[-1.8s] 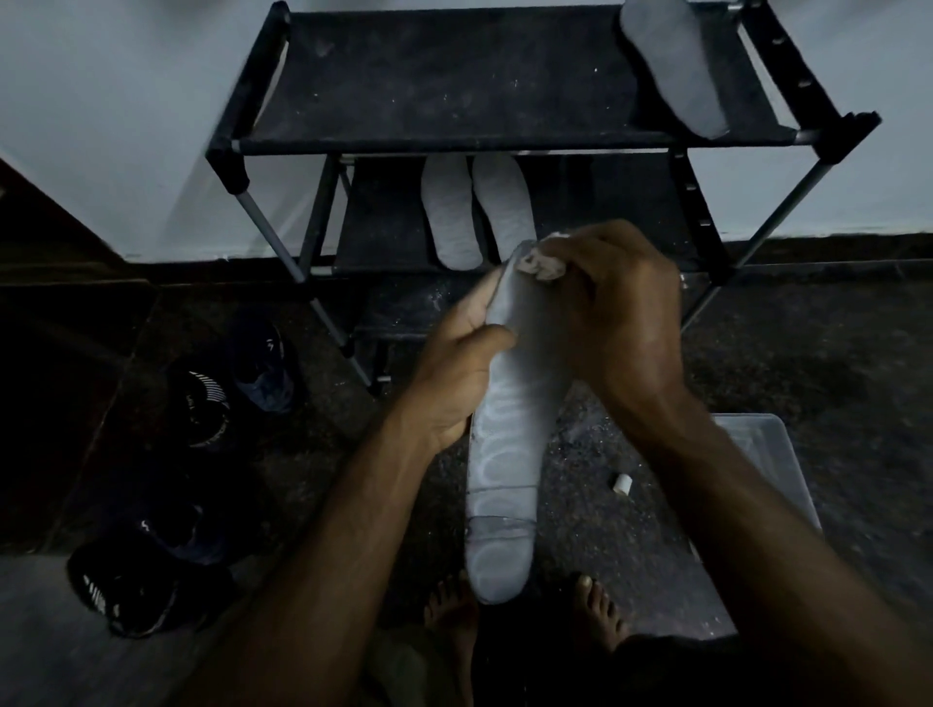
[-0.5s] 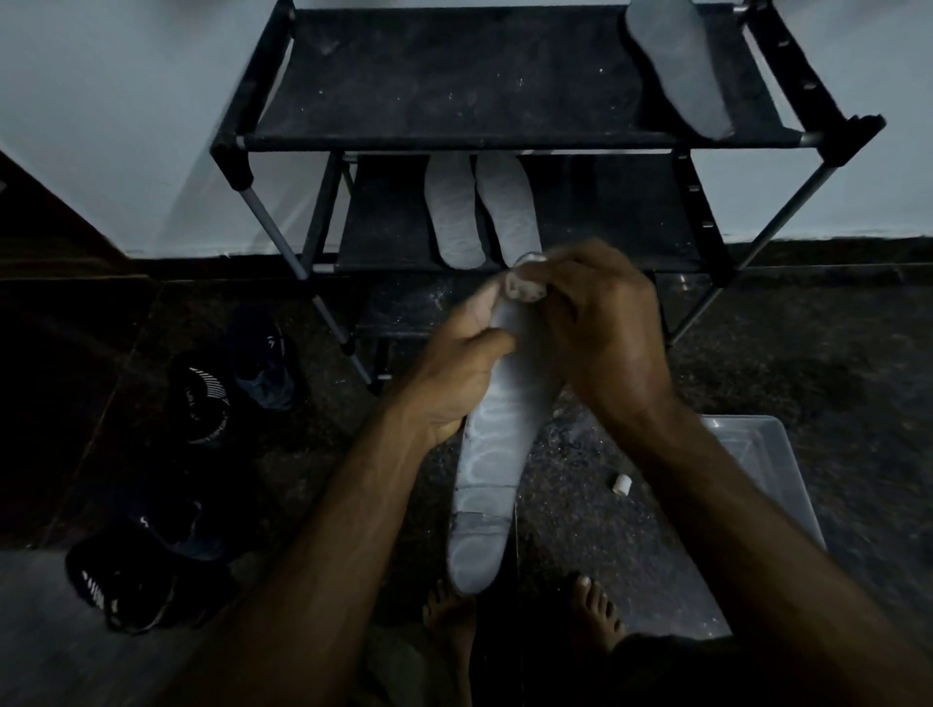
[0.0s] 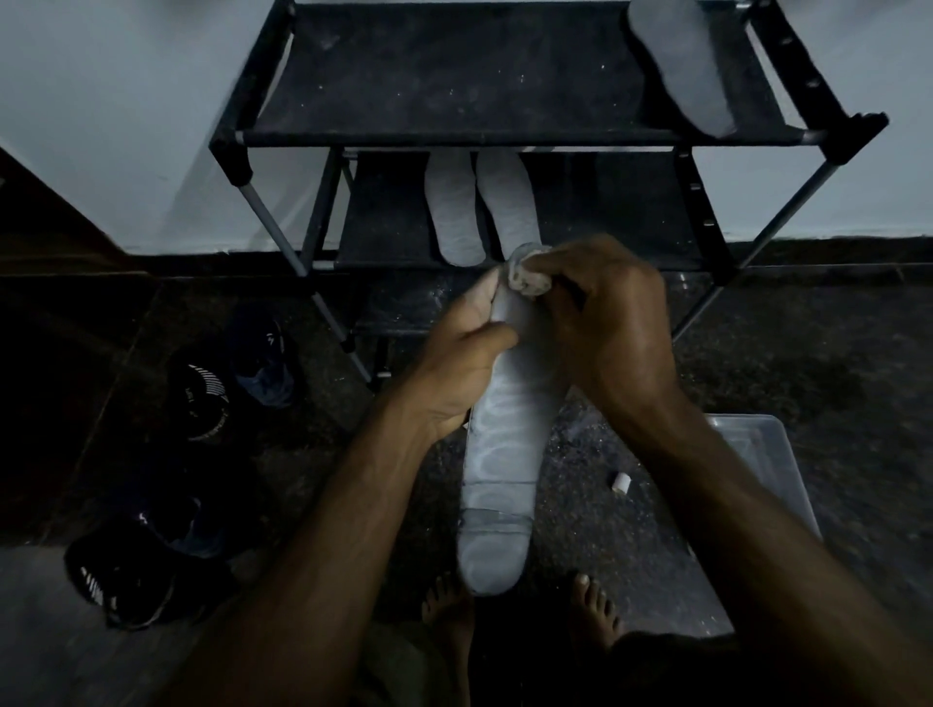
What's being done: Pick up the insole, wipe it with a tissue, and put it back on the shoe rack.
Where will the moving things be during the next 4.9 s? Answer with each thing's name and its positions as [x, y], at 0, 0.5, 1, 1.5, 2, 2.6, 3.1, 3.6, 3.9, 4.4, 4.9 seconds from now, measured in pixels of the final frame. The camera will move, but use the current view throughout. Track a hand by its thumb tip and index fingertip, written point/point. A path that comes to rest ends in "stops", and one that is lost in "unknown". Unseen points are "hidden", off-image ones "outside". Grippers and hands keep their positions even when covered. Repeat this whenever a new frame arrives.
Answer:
gray insole: [510, 411] [522, 413] [524, 407] [518, 409] [504, 412] [506, 402] [513, 400] [496, 370] [523, 330] [506, 319] [510, 316]
crumpled white tissue: [528, 273] [558, 263] [562, 262] [527, 272] [495, 292] [523, 270] [556, 268] [549, 265] [590, 245] [513, 294] [530, 282]
left hand: [516, 341]/[537, 267] [519, 342]/[535, 267] [514, 340]/[535, 263] [517, 344]/[535, 269] [506, 344]/[527, 285] [503, 336]/[524, 266] [507, 329]/[528, 260] [483, 298]/[495, 235] [507, 307]/[515, 264] [494, 294]/[508, 264] [497, 296]/[513, 271]
right hand: [541, 275]/[526, 264] [568, 259]/[557, 249] [569, 257]/[559, 246] [536, 272]/[526, 258] [508, 294]/[493, 278] [536, 274]/[523, 262] [559, 262]/[550, 250] [547, 274]/[541, 253] [579, 246]/[583, 230] [514, 290]/[505, 267] [531, 277]/[522, 262]

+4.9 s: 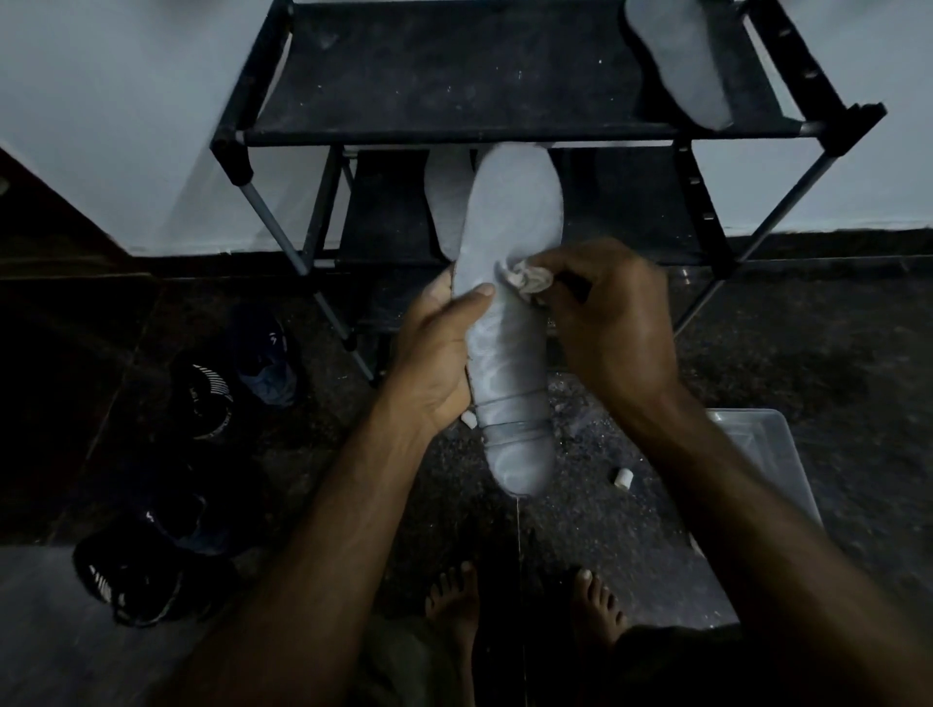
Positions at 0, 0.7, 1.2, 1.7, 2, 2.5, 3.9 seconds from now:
gray insole: [509, 311] [516, 313] [522, 334] [516, 349] [522, 360] [527, 364] [519, 282]
crumpled white tissue: [528, 277] [544, 266] [515, 280] [492, 297] [499, 298] [499, 304] [559, 261]
left hand: [496, 291]/[511, 266] [503, 292]/[521, 267] [515, 307]/[536, 274] [517, 320]/[539, 288] [529, 328]/[549, 300] [536, 335]/[555, 307] [516, 315]/[523, 277]
right hand: [529, 272]/[520, 257] [546, 263]/[538, 250] [525, 274]/[511, 272] [504, 290]/[483, 283] [514, 291]/[495, 286] [513, 294]/[494, 290] [561, 250]/[553, 236]

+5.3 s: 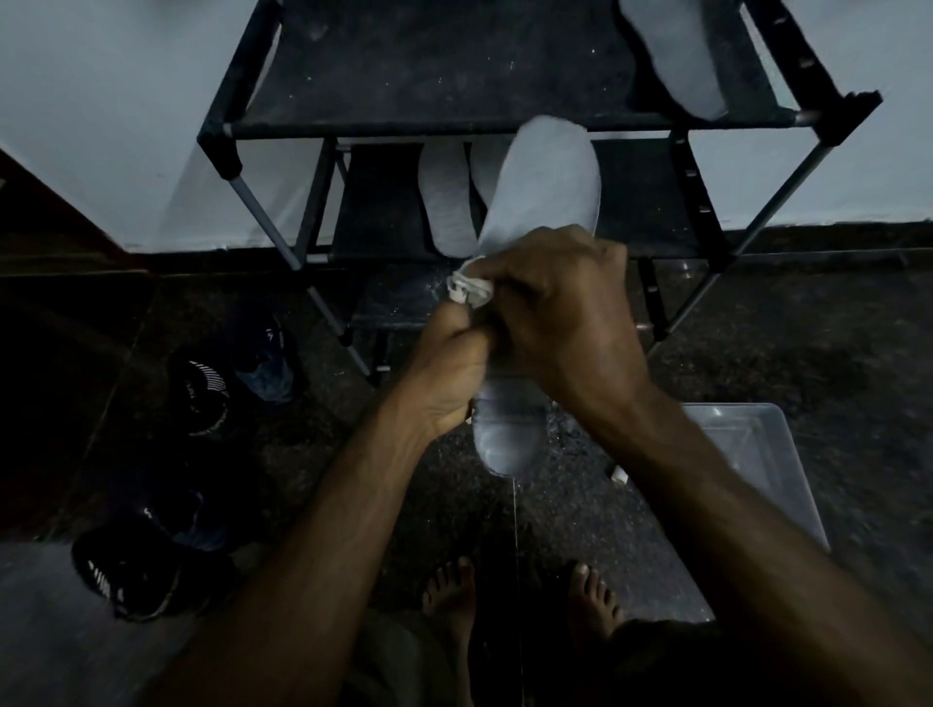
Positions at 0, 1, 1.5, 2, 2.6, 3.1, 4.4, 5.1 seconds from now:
gray insole: [520, 289] [526, 307] [538, 313] [531, 311] [511, 299] [516, 295] [508, 288] [503, 279]
crumpled white tissue: [469, 287] [547, 246] [562, 237] [534, 251] [502, 258] [530, 248] [541, 259] [540, 253]
left hand: [519, 320]/[533, 287] [534, 333]/[538, 267] [539, 339]/[541, 267] [541, 342]/[540, 271] [523, 333]/[523, 258] [519, 329]/[519, 260] [504, 320]/[499, 250] [508, 310]/[505, 254]
right hand: [496, 272]/[465, 272] [563, 228]/[545, 233] [595, 221]/[564, 225] [549, 231]/[529, 256] [526, 240]/[503, 243] [545, 227]/[530, 232] [543, 253]/[533, 240] [533, 253]/[532, 241]

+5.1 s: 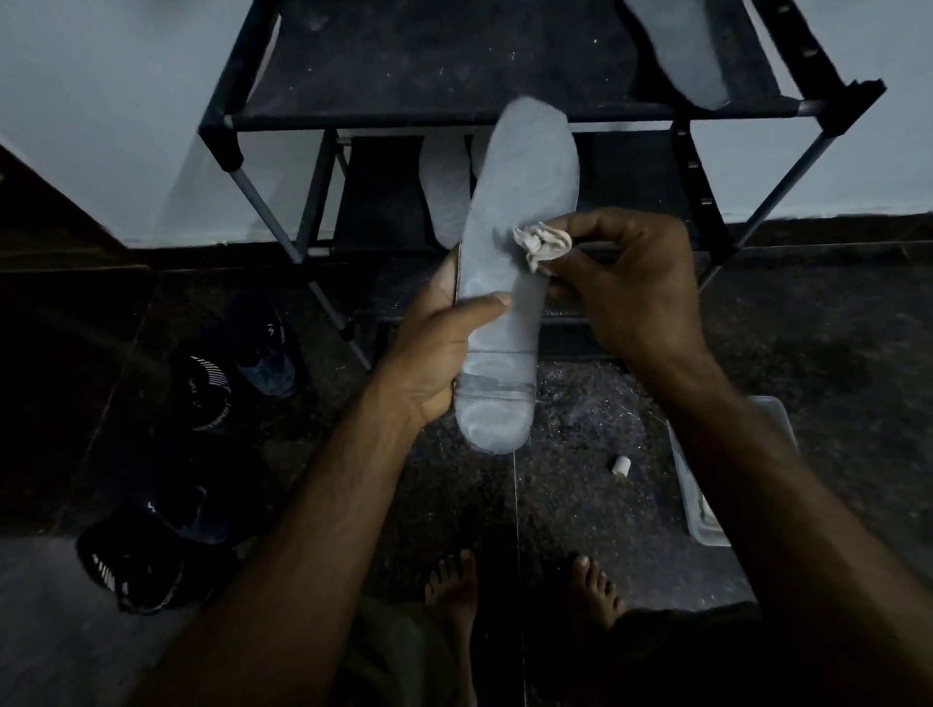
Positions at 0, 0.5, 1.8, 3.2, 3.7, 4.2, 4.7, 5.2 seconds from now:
gray insole: [506, 270] [506, 239] [513, 238] [523, 251] [521, 231] [517, 231] [517, 243] [521, 244]
crumpled white tissue: [542, 243] [522, 274] [517, 261] [479, 290] [466, 284] [481, 270] [548, 242] [548, 241]
left hand: [511, 301]/[507, 245] [513, 306]/[516, 254] [519, 313]/[526, 266] [517, 330]/[536, 288] [508, 320]/[525, 275] [513, 316]/[523, 273] [513, 318]/[518, 268] [516, 318]/[519, 262]
right hand: [536, 244]/[535, 231] [523, 275]/[513, 260] [526, 257]/[515, 258] [494, 279]/[474, 272] [486, 268]/[462, 267] [498, 261]/[478, 261] [549, 238]/[541, 235] [555, 239]/[547, 226]

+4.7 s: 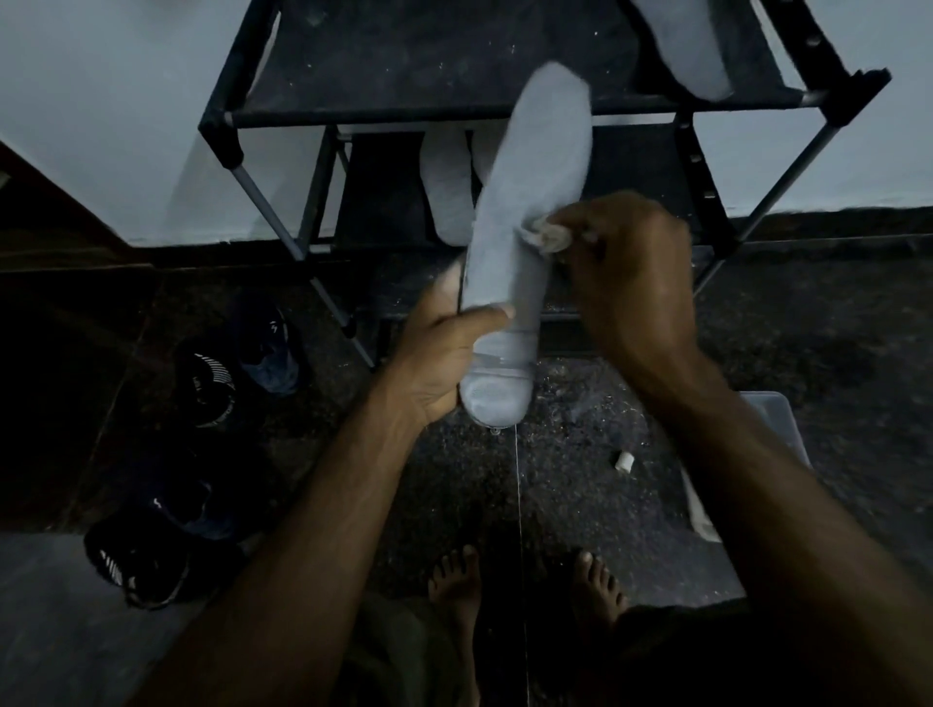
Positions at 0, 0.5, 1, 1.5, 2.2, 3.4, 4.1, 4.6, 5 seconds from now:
gray insole: [518, 238] [521, 238] [522, 245] [510, 228] [513, 209] [513, 194] [504, 200] [509, 206] [513, 211]
crumpled white tissue: [548, 236] [549, 235] [546, 236] [524, 261] [559, 221] [508, 256] [472, 277] [519, 249] [522, 249]
left hand: [514, 313]/[519, 263] [516, 313]/[519, 257] [518, 316]/[524, 263] [507, 305]/[511, 252] [532, 311]/[520, 259] [514, 296]/[501, 241] [514, 292]/[501, 238] [515, 297]/[507, 238] [518, 299]/[509, 240]
right hand: [549, 232]/[541, 229] [555, 233]/[547, 220] [550, 239]/[546, 222] [520, 272]/[519, 254] [551, 222]/[556, 206] [522, 253]/[506, 245] [492, 271]/[469, 263] [534, 242]/[517, 241] [538, 245]/[519, 241]

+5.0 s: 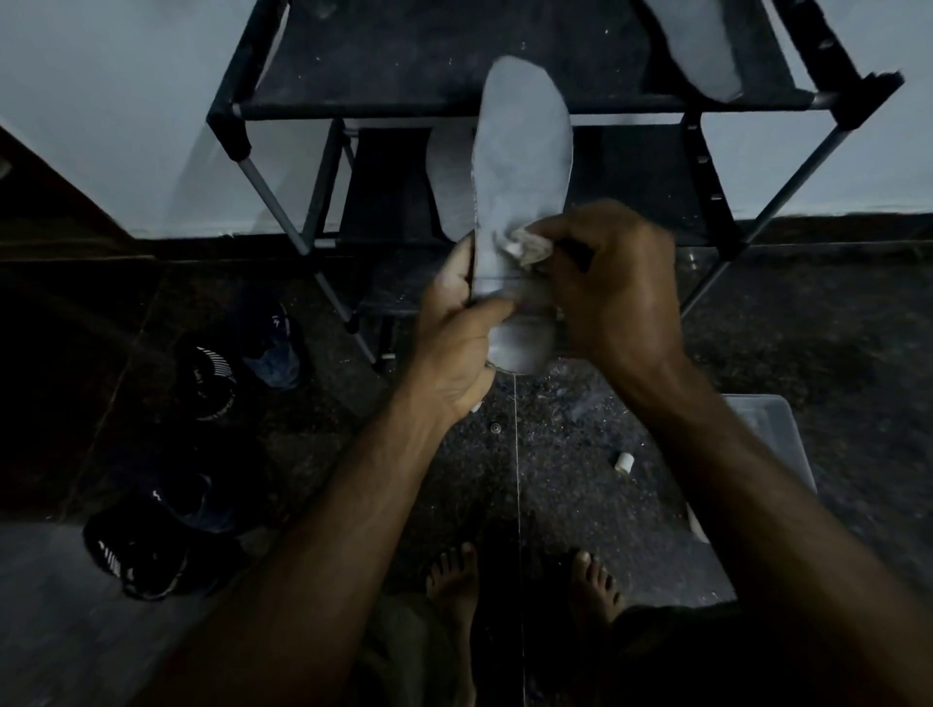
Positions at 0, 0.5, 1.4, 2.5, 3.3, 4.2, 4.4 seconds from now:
gray insole: [520, 208] [535, 182] [508, 189] [480, 188] [482, 182] [442, 166] [437, 163]
crumpled white tissue: [529, 246] [538, 242] [538, 239] [485, 286] [478, 287] [521, 252] [508, 271]
left hand: [524, 297]/[516, 238] [525, 296]/[515, 235] [498, 265]/[493, 227] [451, 244]/[480, 235] [449, 247]/[496, 251] [420, 219]/[464, 215] [414, 215]/[460, 208]
right hand: [546, 243]/[526, 239] [560, 242]/[543, 222] [532, 241]/[534, 226] [503, 276]/[475, 270] [486, 275]/[467, 284] [513, 269]/[513, 238] [503, 282]/[502, 258]

